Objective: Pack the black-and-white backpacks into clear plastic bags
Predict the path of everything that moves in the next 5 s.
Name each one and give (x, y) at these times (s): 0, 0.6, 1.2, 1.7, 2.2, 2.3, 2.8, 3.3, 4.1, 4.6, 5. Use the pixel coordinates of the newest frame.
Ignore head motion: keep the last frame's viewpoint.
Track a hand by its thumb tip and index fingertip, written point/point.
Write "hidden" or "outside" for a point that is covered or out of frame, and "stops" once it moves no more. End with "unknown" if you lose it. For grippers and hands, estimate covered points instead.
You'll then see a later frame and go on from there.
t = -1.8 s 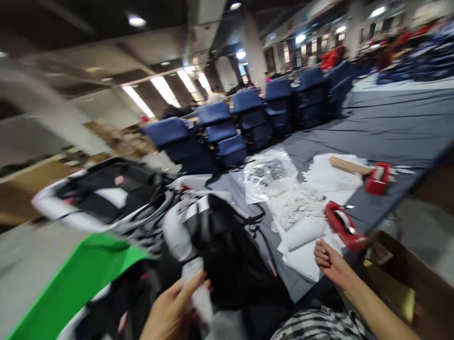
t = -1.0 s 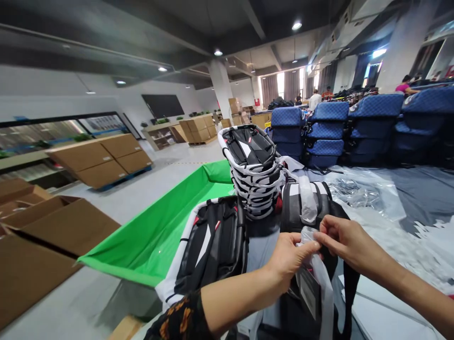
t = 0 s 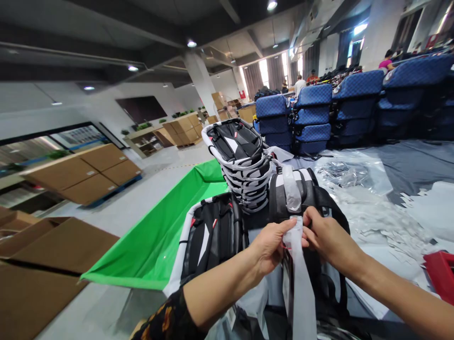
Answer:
black-and-white backpack: (302, 246) (298, 236) (296, 240) (320, 237) (315, 243) (315, 240) (307, 238) (299, 230) (304, 231) (308, 236) (307, 230)
red hang tag with white wrapping: (288, 279) (295, 299) (289, 271) hidden hidden hidden hidden hidden hidden hidden hidden
left hand: (299, 217)/(304, 232) (291, 237)/(299, 255) (277, 184)/(284, 170) (321, 305)/(319, 300) unknown
right hand: (302, 230)/(304, 230) (299, 269)/(302, 267) (305, 316)/(286, 296) (361, 230)/(351, 225) (312, 255)/(299, 252) (313, 256)/(299, 253) (305, 239)/(298, 240) (267, 222)/(271, 226) unknown

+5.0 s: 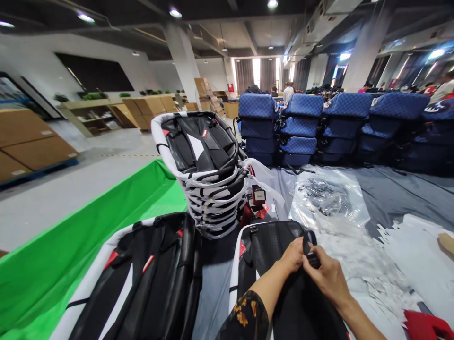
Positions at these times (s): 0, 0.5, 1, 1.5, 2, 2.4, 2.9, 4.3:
black-and-white backpack: (284, 288) (286, 305) (286, 308) (286, 316) (288, 309) (286, 304) (285, 282) (290, 282)
left hand: (312, 252)/(315, 254) (324, 258)/(323, 234) (287, 288)/(296, 288) (251, 236)/(242, 227) (262, 240)/(259, 227) (261, 252)/(260, 247) (282, 242)/(275, 227) (283, 245)/(277, 232)
right hand: (307, 254)/(310, 255) (328, 250)/(331, 248) (278, 231)/(283, 225) (277, 234)/(279, 220) (281, 239)/(282, 231) (282, 253)/(283, 246) (279, 234)/(278, 227) (288, 225)/(287, 225)

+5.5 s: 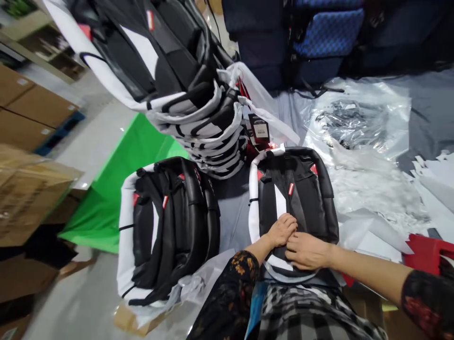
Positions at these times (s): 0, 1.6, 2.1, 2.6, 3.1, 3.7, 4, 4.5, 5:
black-and-white backpack: (292, 210) hidden hidden hidden (290, 221) stops
clear printed plastic bag: (351, 123) (360, 127) (344, 138) (373, 133) (335, 171) (337, 191) stops
right hand: (290, 258)/(288, 252) (399, 128)/(394, 132) (369, 116)/(366, 124) (364, 167)/(355, 168) (348, 213)/(359, 193) (365, 254)/(349, 252) (363, 254)/(351, 253) (355, 253)/(344, 250) (357, 253)/(347, 251)

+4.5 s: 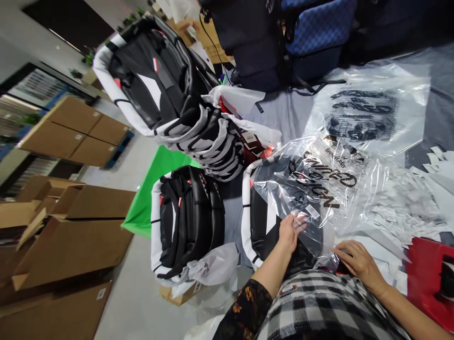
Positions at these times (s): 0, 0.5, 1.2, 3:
clear printed plastic bag: (319, 189) (321, 189) (323, 191) (302, 190)
left hand: (292, 212)/(298, 214) (293, 212)/(298, 217) (294, 212)/(298, 217) (282, 230)/(277, 231)
right hand: (342, 254)/(330, 250) (342, 254)/(331, 251) (340, 253)/(332, 252) (356, 142)/(347, 134)

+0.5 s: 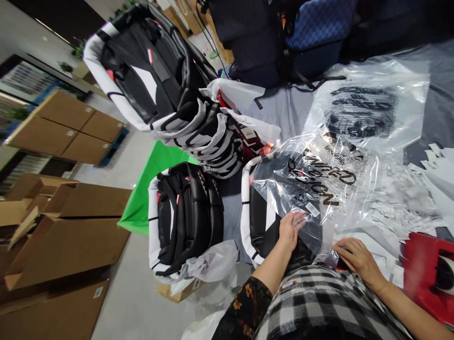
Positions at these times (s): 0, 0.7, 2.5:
clear printed plastic bag: (321, 186) (322, 187) (303, 186)
left hand: (293, 209)/(297, 213) (293, 208)/(297, 213) (282, 226)/(277, 227)
right hand: (341, 249)/(331, 247) (340, 248)/(331, 247) (359, 136)/(349, 128)

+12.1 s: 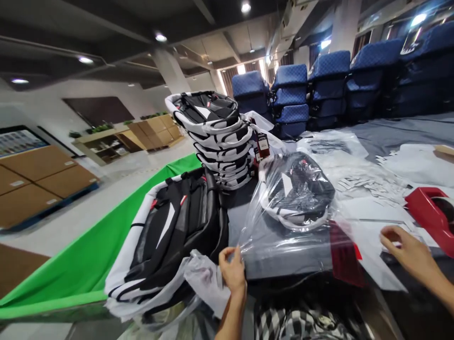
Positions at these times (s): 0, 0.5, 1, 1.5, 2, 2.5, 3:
clear printed plastic bag: (292, 212) (287, 213) (287, 213) (287, 213) (287, 213) (289, 208) (316, 203)
red hang tag with white wrapping: (345, 255) (339, 255) (360, 259) (368, 279) (343, 272) (357, 229) (364, 228)
left hand: (237, 242)/(232, 252) (329, 250)/(331, 233) (348, 241)/(363, 235) (354, 255)/(350, 254) (334, 254)/(344, 253) (324, 220)/(327, 208) unknown
right hand: (376, 232)/(380, 236) (343, 238)/(349, 220) (367, 252)/(357, 247) (378, 283)/(372, 261) (395, 274)/(388, 256) (369, 199)/(358, 198) (380, 217)/(369, 206)

